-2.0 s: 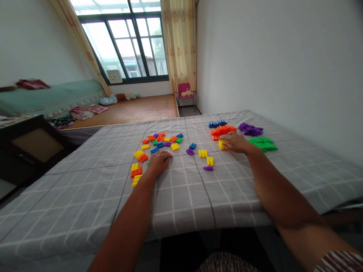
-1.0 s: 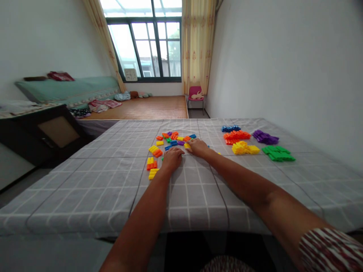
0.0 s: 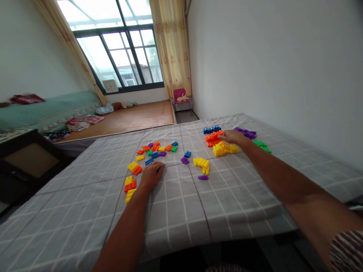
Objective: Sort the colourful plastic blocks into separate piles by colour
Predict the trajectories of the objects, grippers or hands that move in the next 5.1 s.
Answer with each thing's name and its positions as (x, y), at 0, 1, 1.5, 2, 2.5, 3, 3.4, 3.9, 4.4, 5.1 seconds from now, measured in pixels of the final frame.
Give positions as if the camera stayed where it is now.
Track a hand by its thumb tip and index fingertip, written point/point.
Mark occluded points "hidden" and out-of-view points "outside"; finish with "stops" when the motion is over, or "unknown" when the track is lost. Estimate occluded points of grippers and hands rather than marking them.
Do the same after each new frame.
yellow plastic block: (198, 162) (198, 162) (198, 162) (198, 162) (198, 162) (205, 159) (211, 156) (220, 165) (220, 160) (219, 159)
yellow plastic block: (205, 163) (205, 163) (205, 163) (205, 163) (205, 161) (228, 164) (227, 160) (227, 162) (229, 159) (229, 159)
yellow plastic block: (206, 171) (206, 171) (206, 171) (206, 171) (206, 171) (206, 171) (206, 171) (206, 171) (206, 171) (229, 152)
left hand: (161, 168)/(165, 166) (162, 168)/(165, 166) (161, 168)/(166, 166) (161, 168)/(166, 166) (172, 166)/(178, 166) (197, 166)/(205, 163) (216, 159)/(213, 154) (214, 166)/(223, 163) (211, 161)/(210, 157) (225, 160)/(231, 149)

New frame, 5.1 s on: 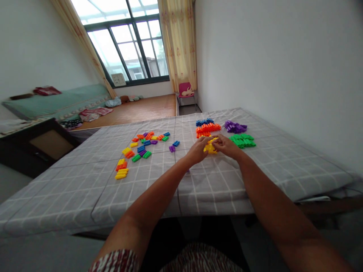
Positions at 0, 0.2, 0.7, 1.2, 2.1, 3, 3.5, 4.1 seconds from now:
yellow plastic block: (213, 151) (213, 151) (213, 151) (213, 151) (213, 151) (200, 151) (211, 149) (211, 149)
yellow plastic block: (126, 151) (126, 151) (126, 151) (126, 151) (130, 151) (186, 149) (196, 150) (199, 148)
purple plastic block: (185, 165) (185, 165) (183, 170) (184, 150) stops
left hand: (207, 150)/(213, 140) (202, 152)/(205, 149) (187, 172)/(191, 166) (185, 151)/(185, 145) (131, 156)/(133, 149) (193, 149)/(193, 149) (201, 154)/(198, 149) (196, 152)/(198, 147)
right hand: (212, 145)/(209, 139) (216, 145)/(216, 145) (213, 152)/(217, 148) (214, 146)/(218, 145) (214, 147)/(216, 146) (201, 155)/(201, 145) (225, 149)/(222, 141) (221, 154)/(220, 150)

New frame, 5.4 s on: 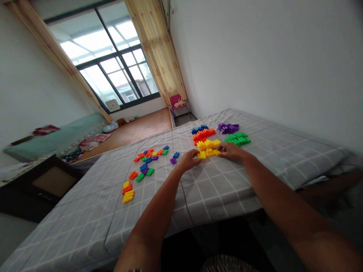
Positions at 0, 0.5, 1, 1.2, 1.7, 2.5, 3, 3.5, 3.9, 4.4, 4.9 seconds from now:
yellow plastic block: (126, 184) (126, 184) (126, 184) (126, 184) (128, 186) (153, 166) (127, 186) (166, 166) (220, 143) hidden hidden
yellow plastic block: (129, 196) (129, 196) (130, 197) (131, 197) (138, 194) (138, 194) (138, 194) (162, 167) (188, 156) (205, 145) hidden
orange plastic block: (127, 190) (127, 190) (127, 190) (127, 190) (131, 190) (161, 162) (170, 164) stops
left hand: (200, 160)/(200, 154) (201, 159)/(201, 152) (146, 173)/(149, 172) (130, 201)/(131, 195) (130, 188)/(128, 183) (157, 167)/(156, 163) (136, 187)/(136, 182) (169, 169)/(166, 163) (188, 157)/(187, 153) (206, 151)/(205, 147) (196, 158)/(198, 154)
right hand: (219, 155)/(218, 152) (220, 153)/(218, 150) (218, 145)/(219, 144) (218, 146)/(219, 145) (218, 147)/(219, 146) (189, 155)/(189, 153) (175, 161)/(171, 152) (168, 175)/(159, 165) (220, 147)/(216, 143) (217, 148)/(214, 144) (217, 148)/(216, 146)

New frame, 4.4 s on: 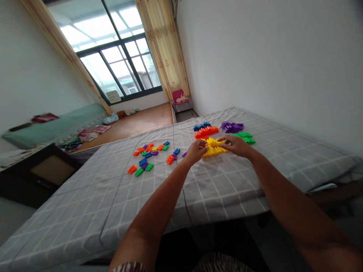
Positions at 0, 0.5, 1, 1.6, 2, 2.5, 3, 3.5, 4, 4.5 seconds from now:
orange plastic block: (170, 159) (170, 159) (170, 159) (170, 159) (170, 159) (170, 159) (170, 159) (170, 159) (169, 163) (177, 145)
orange plastic block: (141, 150) (141, 150) (141, 150) (141, 150) (143, 153) (173, 158) (187, 141) (212, 131) hidden hidden
left hand: (208, 149)/(208, 145) (197, 156)/(200, 152) (165, 154)/(168, 152) (137, 155)/(138, 150) (143, 155)/(145, 152) (173, 156)/(172, 153) (168, 158)/(171, 155) (159, 154)/(162, 152) (155, 158)/(159, 154) (156, 159)/(161, 156)
right hand: (220, 147)/(218, 143) (220, 147)/(219, 145) (202, 153)/(199, 151) (182, 166)/(177, 166) (184, 163)/(179, 164) (180, 162)/(174, 152) (190, 146)/(188, 139) (216, 137)/(215, 135) (169, 166)/(167, 166) (180, 148)/(175, 144)

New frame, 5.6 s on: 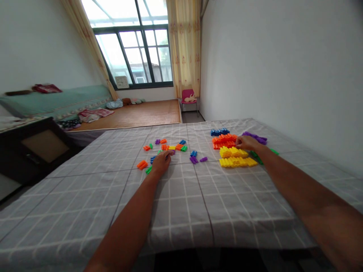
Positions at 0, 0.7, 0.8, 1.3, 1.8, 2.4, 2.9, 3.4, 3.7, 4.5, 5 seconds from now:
orange plastic block: (179, 147) (177, 148) (177, 149) (235, 138) (240, 141) hidden hidden hidden hidden hidden hidden
orange plastic block: (165, 148) (165, 148) (165, 148) (165, 148) (165, 148) (165, 148) (168, 148) (176, 139) (196, 135) (226, 137) hidden
left hand: (169, 156)/(174, 153) (156, 152)/(159, 146) (157, 153)/(161, 147) (158, 153)/(162, 148) (158, 152)/(161, 147) (145, 151)/(147, 146) (148, 152)/(150, 146) (149, 152)/(153, 146) (151, 151)/(154, 146) (146, 150)/(149, 145) (132, 152)/(131, 147)
right hand: (238, 148)/(239, 147) (180, 151)/(180, 147) (179, 152)/(179, 145) (235, 138)/(237, 135) (240, 140)/(241, 143) (174, 146)/(168, 146) (171, 150)/(168, 147) (178, 140)/(178, 139) (199, 136)/(199, 135) (223, 134)/(224, 135) (167, 143)/(164, 140)

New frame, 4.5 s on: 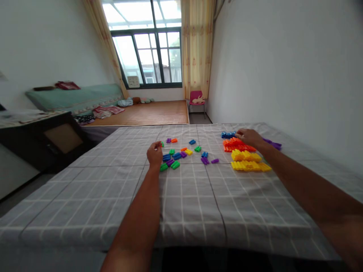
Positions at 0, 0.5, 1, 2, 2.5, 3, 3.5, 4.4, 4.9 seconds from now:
orange plastic block: (174, 141) (173, 141) (188, 143) (225, 143) hidden hidden hidden hidden hidden
orange plastic block: (158, 146) (158, 146) (158, 146) (158, 146) (157, 147) (177, 146) (227, 142) hidden hidden
orange plastic block: (154, 162) (154, 162) (154, 162) (154, 162) (154, 162) (154, 162) (154, 162) (152, 162) (203, 139)
left hand: (158, 147)/(161, 143) (145, 149)/(144, 143) (147, 148)/(147, 143) (148, 149)/(148, 144) (145, 149)/(144, 144) (148, 148)/(147, 144) (150, 148)/(149, 143) (144, 149)/(143, 144) (148, 148)/(147, 143)
right hand: (234, 137)/(235, 138) (177, 142)/(174, 139) (189, 145)/(189, 142) (216, 138)/(219, 139) (159, 147)/(156, 146) (178, 147)/(175, 144) (231, 144)/(230, 141) (156, 165)/(152, 163) (202, 141)/(202, 138)

